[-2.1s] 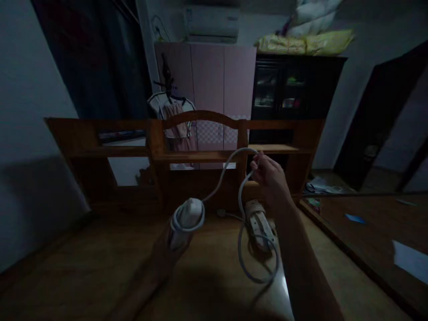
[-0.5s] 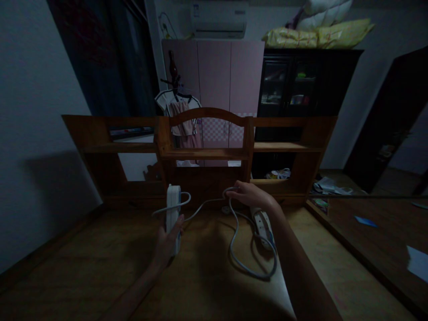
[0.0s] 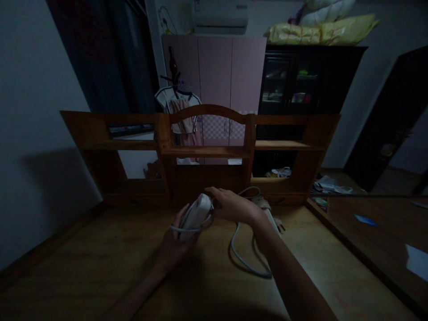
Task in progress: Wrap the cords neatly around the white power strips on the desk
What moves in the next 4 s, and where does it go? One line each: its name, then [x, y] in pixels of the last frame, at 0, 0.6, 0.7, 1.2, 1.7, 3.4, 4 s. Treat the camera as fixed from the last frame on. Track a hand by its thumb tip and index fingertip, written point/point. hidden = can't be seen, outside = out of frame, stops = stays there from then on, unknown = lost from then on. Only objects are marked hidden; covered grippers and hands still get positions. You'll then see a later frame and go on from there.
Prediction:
white power strip with blue sockets and grey cord: [194, 218] [193, 217] [190, 223] [192, 235] [191, 238] [182, 237] [171, 233]
left hand: [200, 230]/[189, 205] [198, 230]/[195, 219] [195, 229]/[194, 224] [194, 227]/[201, 232] [190, 225]/[203, 240] unknown
right hand: [213, 212]/[205, 191] [208, 203]/[197, 192] [207, 201]/[196, 195] [200, 207]/[213, 209] [216, 190]/[222, 198] [212, 197]/[214, 198] [218, 191]/[221, 194]

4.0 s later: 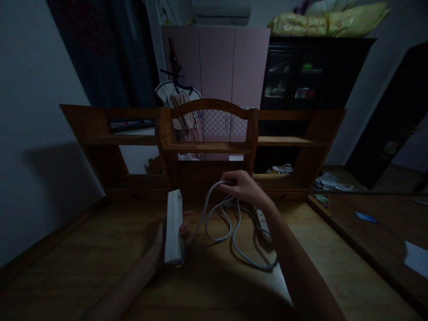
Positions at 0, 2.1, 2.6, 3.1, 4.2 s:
white power strip with blue sockets and grey cord: [174, 227] [197, 250] [187, 250] [182, 243] [184, 248]
left hand: [177, 217]/[190, 213] [198, 232]/[208, 227] unknown
right hand: [220, 186]/[223, 190] [219, 188]/[219, 187] [213, 197]/[213, 195] [209, 201]/[212, 206] [205, 197]/[206, 202]

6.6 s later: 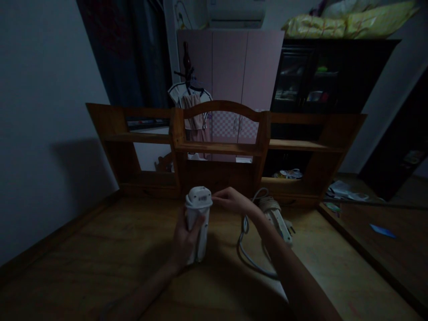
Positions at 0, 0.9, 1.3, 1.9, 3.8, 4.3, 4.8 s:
white power strip with blue sockets and grey cord: [198, 223] [184, 218] [196, 223] [216, 231] [168, 204] [190, 216] [217, 233]
left hand: [203, 217]/[195, 206] [190, 203]/[185, 197] [210, 231]/[211, 225] [211, 243]/[208, 216] [172, 197]/[161, 189] [195, 206]/[188, 192] [222, 244]/[216, 234]
right hand: [212, 200]/[209, 204] [221, 206]/[219, 213] [210, 217]/[210, 225] [217, 210]/[214, 210] [213, 200]/[210, 201] [212, 215]/[211, 223] [210, 218]/[209, 219]

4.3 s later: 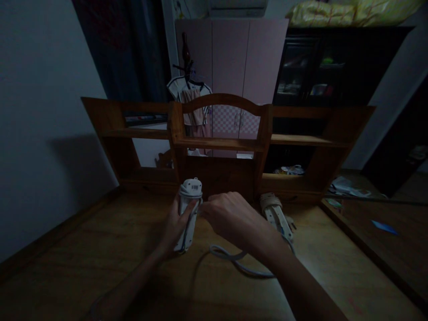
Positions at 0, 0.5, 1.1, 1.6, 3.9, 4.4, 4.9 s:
white power strip with blue sockets and grey cord: [188, 213] [216, 230] [206, 218] [186, 217] [185, 210] [183, 216] [190, 225]
left hand: [194, 202]/[187, 189] [222, 241]/[216, 231] [209, 229]/[195, 201] [190, 202]/[190, 200] unknown
right hand: [211, 212]/[210, 220] [209, 215]/[208, 217] [218, 208]/[221, 213] [217, 207]/[220, 208] [288, 153]/[275, 147] [267, 180]/[258, 173] [210, 200]/[211, 197]

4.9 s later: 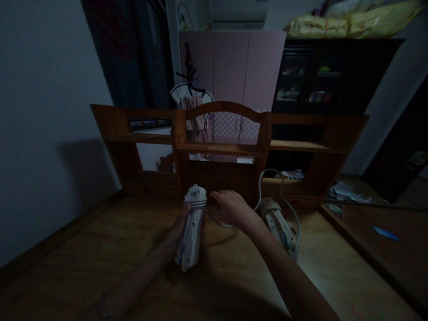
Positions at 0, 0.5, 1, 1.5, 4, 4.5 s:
white power strip with blue sockets and grey cord: [192, 227] [191, 226] [200, 228] [205, 245] [213, 211] [225, 239]
right hand: [211, 204]/[212, 201] [217, 209]/[219, 212] [228, 207]/[227, 207] [233, 221]/[235, 217] [209, 222]/[211, 226] [222, 225]/[218, 220]

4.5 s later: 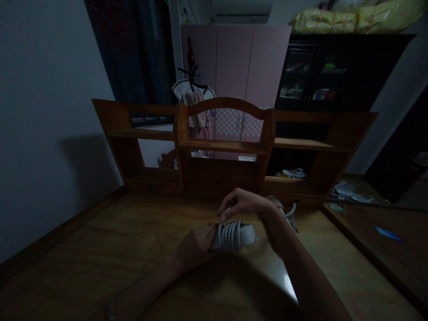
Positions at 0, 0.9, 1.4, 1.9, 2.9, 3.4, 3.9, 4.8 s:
white power strip with blue sockets and grey cord: [229, 236] [199, 215] [201, 215] [205, 216] [213, 217] [206, 217] [198, 216] [191, 205]
left hand: [220, 248]/[224, 233] [208, 211]/[199, 202] [209, 212]/[203, 209] [222, 236]/[219, 227] [218, 228]/[209, 209] [213, 217]/[208, 213] [200, 206]/[207, 213] [201, 209]/[193, 206]
right hand: [226, 222]/[221, 217] [223, 209]/[222, 211] [224, 209]/[226, 211] [210, 222]/[216, 223] [225, 210]/[226, 211] [222, 208]/[222, 216] [224, 211]/[224, 211] [225, 222]/[223, 229]

